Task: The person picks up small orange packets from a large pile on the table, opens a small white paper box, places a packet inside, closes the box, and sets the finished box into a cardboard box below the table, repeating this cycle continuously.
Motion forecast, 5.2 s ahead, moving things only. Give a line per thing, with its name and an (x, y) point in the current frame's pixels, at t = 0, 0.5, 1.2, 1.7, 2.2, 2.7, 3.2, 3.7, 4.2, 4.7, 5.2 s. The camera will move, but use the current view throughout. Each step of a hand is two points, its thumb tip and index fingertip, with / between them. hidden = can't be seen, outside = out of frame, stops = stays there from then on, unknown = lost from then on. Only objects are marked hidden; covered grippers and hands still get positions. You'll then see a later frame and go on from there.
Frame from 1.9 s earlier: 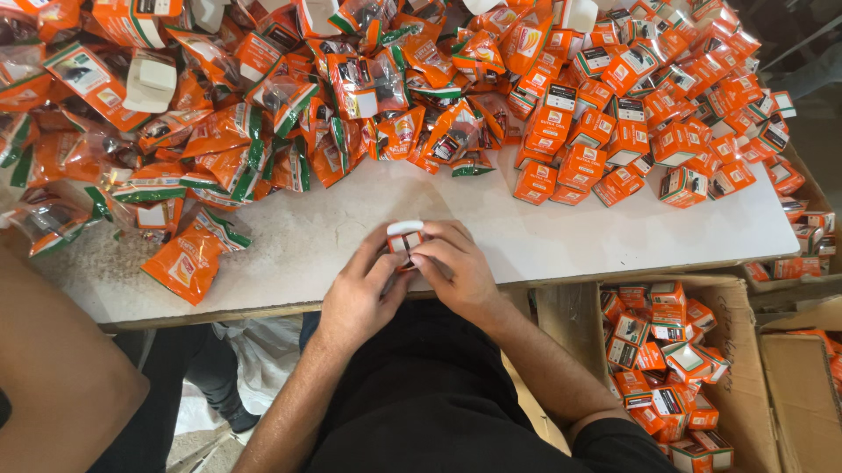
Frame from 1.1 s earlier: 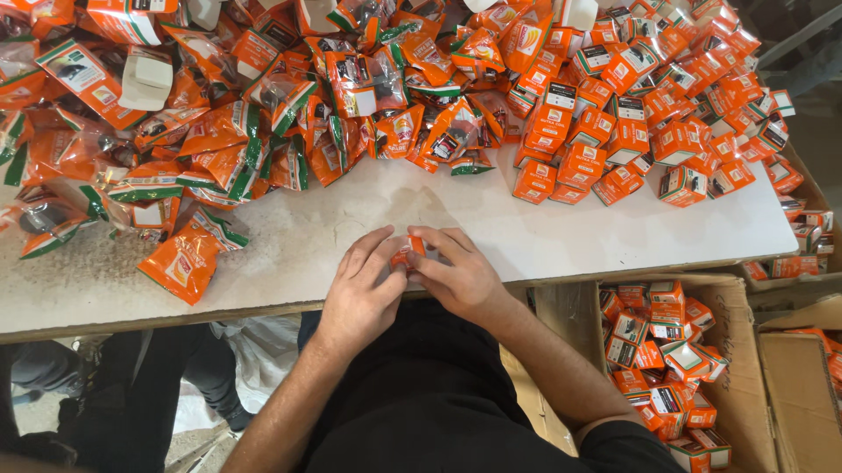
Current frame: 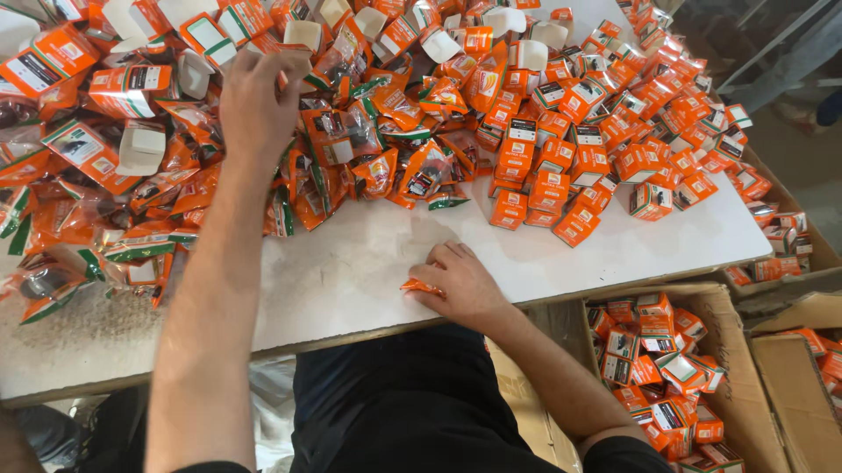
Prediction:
small orange carton: (289, 60) (287, 71) (292, 46) (388, 257) (386, 290) (389, 279) (388, 272) (389, 279) (394, 276) (397, 291) (397, 286)
orange and green plastic packet: (421, 285) hidden hidden (444, 275) (442, 284) (440, 292) (388, 282) (386, 286) hidden hidden hidden
left hand: (292, 77)/(292, 68) (268, 90)/(285, 76) (305, 58)/(312, 46) (386, 271)/(393, 247) (354, 319)/(361, 292) (391, 302)/(379, 267) (392, 304)/(377, 263) (391, 304)/(366, 281) (392, 304)/(386, 282) (392, 308)/(369, 287) (392, 313)/(385, 304)
right hand: (416, 300)/(414, 279) (448, 270)/(430, 256) (458, 259)/(442, 253) (414, 290)/(431, 243) (410, 275)/(403, 267) (443, 304)/(442, 262) (406, 301)/(390, 270) (393, 299)/(385, 273) (409, 303)/(397, 278) (401, 308)/(392, 283) (398, 320)/(396, 294)

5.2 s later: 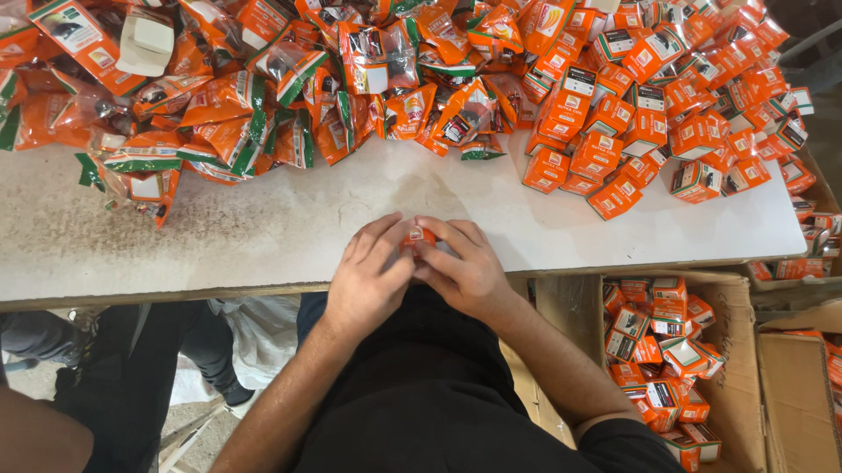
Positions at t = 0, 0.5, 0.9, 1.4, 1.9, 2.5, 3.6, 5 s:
small orange carton: (418, 238) (539, 197) stops
small orange carton: hidden hidden outside outside (399, 223) (413, 221) (413, 222) (423, 244)
orange and green plastic packet: hidden hidden (369, 248) (416, 265) (449, 238) (464, 230) (410, 226) hidden
left hand: (413, 265)/(409, 256) (265, 149)/(262, 137) (294, 128)/(296, 120) outside (390, 262)/(403, 246) (411, 250)/(397, 219) (405, 257)/(392, 215) (418, 268)/(404, 234)
right hand: (419, 274)/(421, 247) (522, 214)/(530, 198) (374, 264)/(366, 212) (423, 254)/(395, 237) (431, 230)/(449, 198) (452, 246)/(458, 208) (410, 258)/(418, 216) (426, 260)/(419, 233)

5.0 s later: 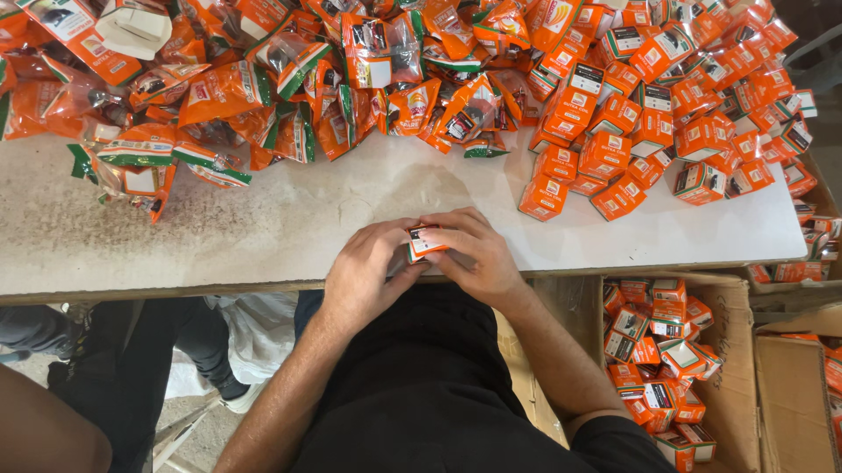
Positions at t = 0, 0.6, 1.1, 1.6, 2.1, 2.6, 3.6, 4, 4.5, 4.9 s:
small orange carton: (425, 243) (471, 262) (584, 202) stops
small orange carton: hidden hidden outside outside (443, 212) (420, 241) (420, 223) (427, 229) (430, 220) (430, 243)
orange and green plastic packet: (467, 112) (467, 112) (493, 145) (437, 241) (465, 221) (452, 223) (427, 227) (424, 233) hidden hidden
left hand: (419, 268)/(406, 234) (427, 252)/(428, 231) (481, 161)/(485, 130) outside (411, 237)/(438, 216) (410, 275)/(412, 247) (416, 260)/(421, 216) (417, 264)/(412, 224) (421, 254)/(425, 229) (422, 264)/(408, 240)
right hand: (428, 259)/(421, 232) (477, 276)/(474, 256) (516, 228)/(541, 193) (445, 249)/(439, 225) (454, 225)/(461, 190) (439, 216)/(440, 209) (444, 242)/(435, 223) (427, 245)/(430, 222) (442, 248)/(439, 217) (435, 258)/(429, 227)

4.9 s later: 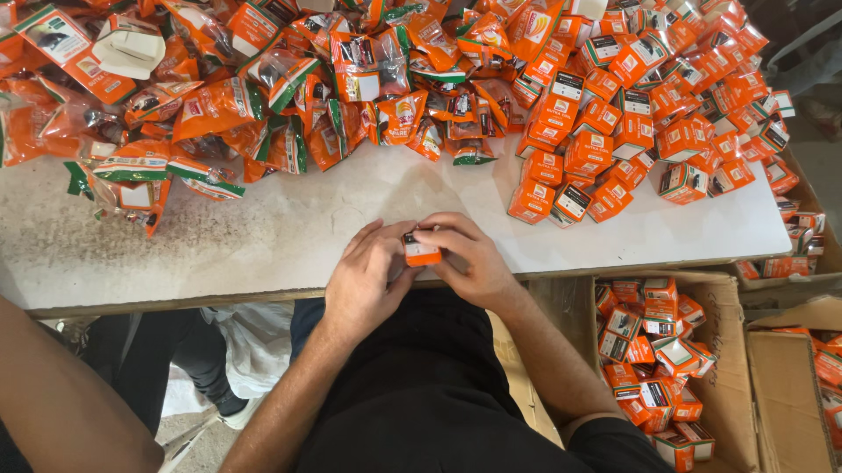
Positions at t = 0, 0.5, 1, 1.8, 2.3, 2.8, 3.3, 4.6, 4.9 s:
small orange carton: (421, 248) (415, 241) (564, 164) stops
small orange carton: hidden hidden hidden outside outside (404, 229) (409, 256) (401, 230) (394, 222)
orange and green plastic packet: (331, 134) (331, 134) (358, 111) (395, 234) (419, 237) (443, 240) (449, 248) (428, 226) (403, 227)
left hand: (414, 269)/(399, 245) (406, 267)/(405, 256) (374, 141)/(378, 95) outside outside (375, 266)/(393, 246) (383, 286)/(393, 270) (407, 255)/(389, 202) (402, 257)/(392, 211)
right hand: (427, 263)/(420, 233) (424, 265)/(416, 241) (564, 190)/(573, 168) (376, 248)/(396, 204) (422, 243)/(398, 227) (426, 230)/(432, 204) (424, 229)/(428, 220) (434, 251)/(442, 234) (426, 251)/(405, 233)

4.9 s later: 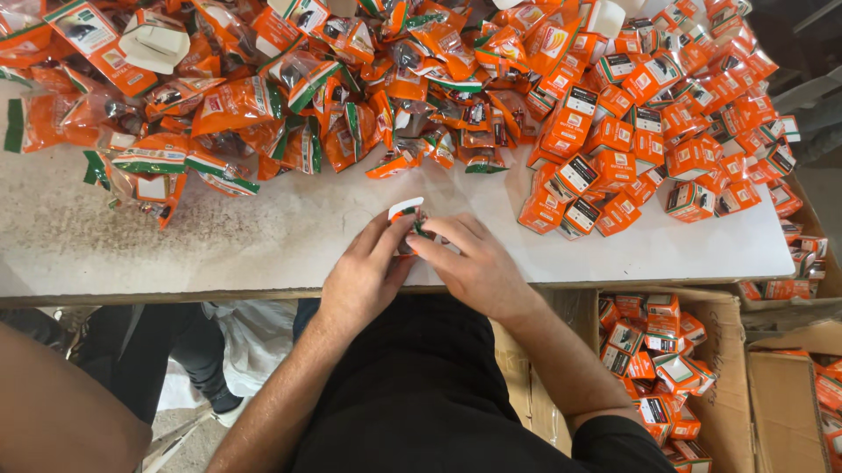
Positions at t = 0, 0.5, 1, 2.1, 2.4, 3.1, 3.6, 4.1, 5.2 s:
small orange carton: (407, 226) (407, 229) (405, 227) (412, 253) (412, 252) (497, 211) (526, 192) stops
small orange carton: (305, 13) (305, 13) (305, 13) (305, 13) (305, 13) (305, 13) (305, 13) outside (428, 251)
small orange carton: outside outside outside outside outside outside outside outside (449, 135)
orange and green plastic packet: (395, 160) (395, 160) (395, 160) (395, 160) (395, 160) (395, 160) (431, 229) hidden (458, 274)
left hand: (411, 261)/(405, 215) (408, 263)/(396, 223) (406, 262)/(405, 240) (411, 274)/(397, 240) (410, 276)/(402, 242) (408, 261)/(396, 220) (415, 203)/(426, 182) (322, 11)/outside (390, 272)/(414, 245)
right hand: (437, 256)/(417, 237) (413, 263)/(411, 230) (426, 260)/(418, 232) (421, 263)/(419, 243) (421, 262)/(418, 244) (494, 237)/(503, 208) (424, 264)/(430, 215) (453, 252)/(441, 234) (450, 250)/(451, 233)

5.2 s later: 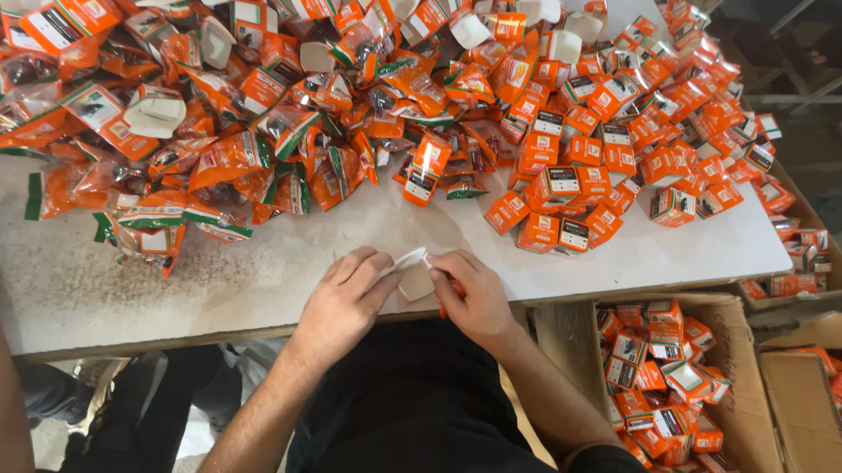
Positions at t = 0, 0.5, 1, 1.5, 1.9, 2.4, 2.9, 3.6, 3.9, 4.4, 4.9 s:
small orange carton: (413, 277) (399, 267) (385, 260) (388, 259) (391, 263) (390, 257) (392, 267) (395, 271) (426, 279) (553, 211) (553, 211)
small orange carton: (425, 168) (425, 168) (425, 168) (425, 168) (425, 168) (425, 168) (425, 168) (425, 168) (425, 168) (441, 154) (331, 251)
orange and green plastic packet: (447, 297) (428, 274) (415, 257) (393, 266) (394, 274) hidden hidden hidden hidden hidden hidden
left hand: (377, 300)/(397, 272) (404, 291)/(386, 266) (393, 296)/(381, 242) (392, 294)/(383, 246) (393, 297)/(386, 256) (393, 293)/(387, 263) (393, 294)/(386, 271) (392, 298)/(390, 283) (398, 296)/(395, 265) (449, 177)/(449, 138) (351, 273)/(305, 257)
right hand: (434, 274)/(433, 258) (418, 283)/(417, 249) (418, 290)/(412, 262) (394, 265)/(393, 246) (394, 265)/(396, 250) (400, 279)/(396, 254) (402, 278)/(401, 254) (402, 298)/(398, 279) (430, 298)/(430, 281) (510, 237)/(514, 222) (447, 225)/(450, 216)

